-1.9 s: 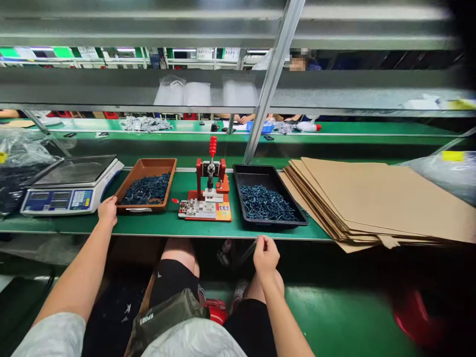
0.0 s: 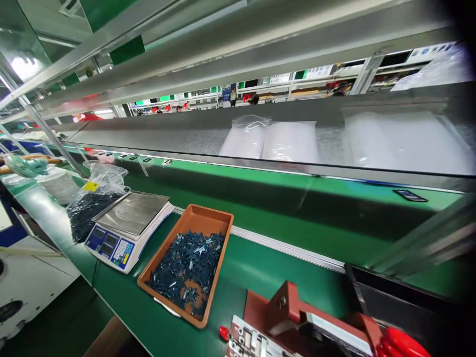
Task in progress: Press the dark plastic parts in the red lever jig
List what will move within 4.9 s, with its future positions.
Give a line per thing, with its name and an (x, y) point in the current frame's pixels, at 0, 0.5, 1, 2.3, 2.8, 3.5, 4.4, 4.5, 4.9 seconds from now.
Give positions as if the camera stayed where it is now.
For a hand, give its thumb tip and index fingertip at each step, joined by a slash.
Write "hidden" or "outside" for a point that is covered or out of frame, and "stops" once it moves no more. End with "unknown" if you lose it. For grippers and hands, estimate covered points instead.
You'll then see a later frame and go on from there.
flat dark plastic part: hidden hidden hidden hidden (186, 279) outside outside outside outside

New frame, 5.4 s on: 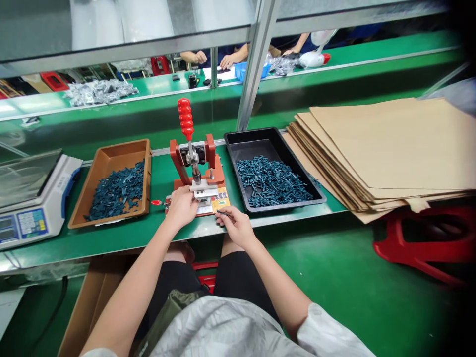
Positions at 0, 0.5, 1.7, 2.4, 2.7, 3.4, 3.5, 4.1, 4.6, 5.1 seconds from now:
red ribbed press lever: (186, 118) (186, 118) (186, 118) (187, 136) (202, 175) (184, 123) stops
metal slide clamp with small red handle: (167, 204) (167, 204) (182, 197) hidden hidden (180, 203) (180, 202) (170, 207) stops
thin dark plastic pin: (216, 212) (207, 202) hidden hidden hidden hidden hidden hidden hidden hidden
left hand: (196, 198)/(198, 200) (201, 206)/(201, 199) (181, 185)/(179, 172) (202, 137)/(200, 112) (209, 166)/(209, 148) (180, 196)/(176, 187) (173, 192)/(175, 188) (155, 194)/(168, 193) (192, 255)/(192, 241) (172, 267)/(179, 265)
right hand: (221, 215)/(217, 212) (212, 203)/(208, 202) (206, 199)/(201, 195) (209, 198)/(200, 194) (209, 198)/(202, 194) (208, 199)/(200, 193) (207, 199)/(201, 193) (207, 197)/(201, 191) (209, 197)/(203, 192) (187, 270)/(178, 272)

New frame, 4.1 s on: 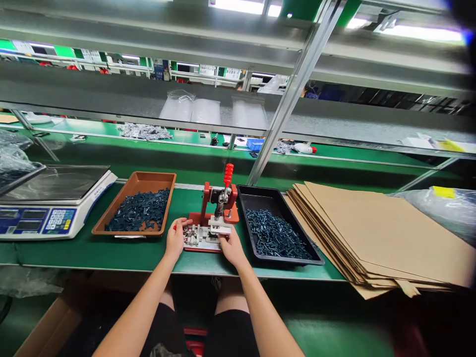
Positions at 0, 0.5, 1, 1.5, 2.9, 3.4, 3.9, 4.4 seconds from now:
flat dark plastic part: hidden hidden (181, 308) (101, 324) hidden hidden hidden hidden
flat dark plastic part: hidden hidden hidden hidden (154, 224) (173, 225) (207, 227) hidden
thin dark plastic pin: hidden hidden hidden hidden (267, 227) (232, 256) (227, 241) (222, 237)
left hand: (180, 219)/(186, 221) (200, 289)/(202, 273) (173, 302)/(176, 304) (100, 326)/(104, 324) (157, 226)/(149, 227) (173, 226)/(171, 226) (207, 232)/(210, 232) (213, 241)/(211, 234)
right hand: (220, 234)/(216, 227) (222, 234)/(217, 228) (190, 307)/(181, 307) (258, 245)/(252, 243) (266, 225)/(266, 232) (233, 255)/(233, 259) (230, 245)/(225, 240) (224, 235)/(219, 235)

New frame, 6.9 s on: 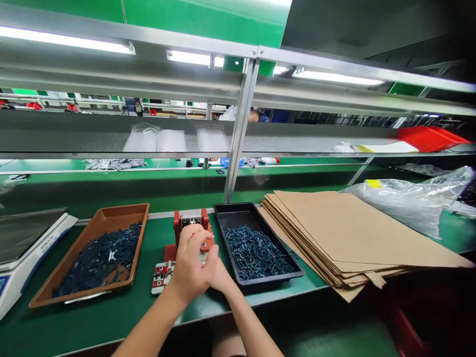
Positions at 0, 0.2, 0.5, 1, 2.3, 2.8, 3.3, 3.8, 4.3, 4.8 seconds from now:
red ribbed press lever: (201, 246) (202, 244) (193, 203) stops
flat dark plastic part: hidden hidden hidden hidden hidden hidden (120, 271) (125, 263) (183, 265) hidden
thin dark plastic pin: hidden hidden hidden hidden hidden hidden (243, 246) (204, 280) (209, 270) (207, 271)
left hand: (211, 241)/(213, 234) (208, 230)/(211, 224) (192, 210)/(189, 193) (153, 259)/(166, 258) (125, 275)/(123, 272) (111, 279)/(115, 274) (118, 279)/(117, 273) (126, 263)/(123, 264) (183, 267)/(185, 268) (187, 269)/(189, 271)

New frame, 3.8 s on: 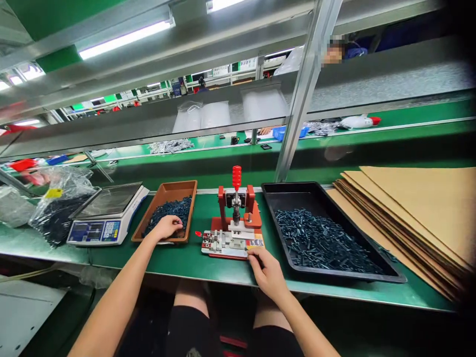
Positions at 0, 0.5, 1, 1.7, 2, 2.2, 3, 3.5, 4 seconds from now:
red ribbed press lever: (237, 178) (237, 178) (237, 178) (237, 178) (237, 178) (237, 178) (237, 178) (237, 178) (245, 210)
flat dark plastic part: (181, 225) (227, 234) hidden hidden hidden hidden hidden hidden hidden
thin dark plastic pin: (248, 251) (254, 244) (252, 244) (246, 240) hidden hidden hidden hidden hidden
left hand: (181, 225)/(180, 226) (227, 236)/(229, 238) (231, 238)/(233, 241) (231, 239)/(234, 238) (235, 247)/(234, 240) (234, 247)/(234, 240) (228, 227)/(223, 211) (228, 190)/(216, 172) (252, 207)/(252, 192)
right hand: (250, 254)/(247, 255) (256, 247)/(251, 247) (256, 246)/(251, 246) (249, 241)/(244, 242) (246, 241)/(240, 238) (241, 240)/(234, 234) (242, 240)/(235, 234) stops

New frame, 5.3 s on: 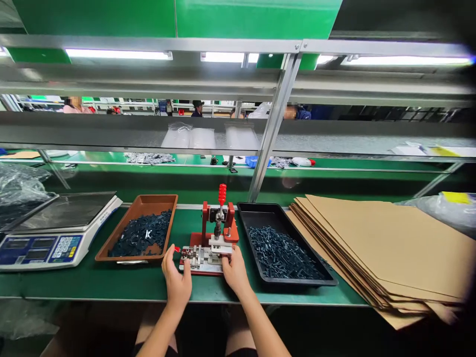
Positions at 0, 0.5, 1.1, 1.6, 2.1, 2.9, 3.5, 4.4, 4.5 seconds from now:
metal slide clamp with small red handle: (185, 256) (186, 253) (186, 253) (186, 253) (186, 253) (186, 253) (186, 253) (186, 253) (198, 249)
flat dark plastic part: hidden hidden hidden hidden (194, 251) (208, 250) hidden hidden hidden
thin dark plastic pin: hidden hidden hidden (260, 248) (225, 267) (226, 262) (222, 257) hidden hidden
left hand: (186, 259)/(175, 248) (122, 351)/(127, 353) (148, 247)/(143, 248) (144, 242)/(140, 245) (193, 251)/(193, 250) (210, 252)/(211, 253) (214, 265)/(211, 255) (187, 228)/(189, 222) (194, 231)/(196, 223)
right hand: (226, 255)/(219, 250) (243, 280)/(237, 275) (261, 260)/(259, 266) (262, 247)/(259, 246) (229, 271)/(223, 271) (229, 265)/(225, 263) (222, 254)/(216, 251) stops

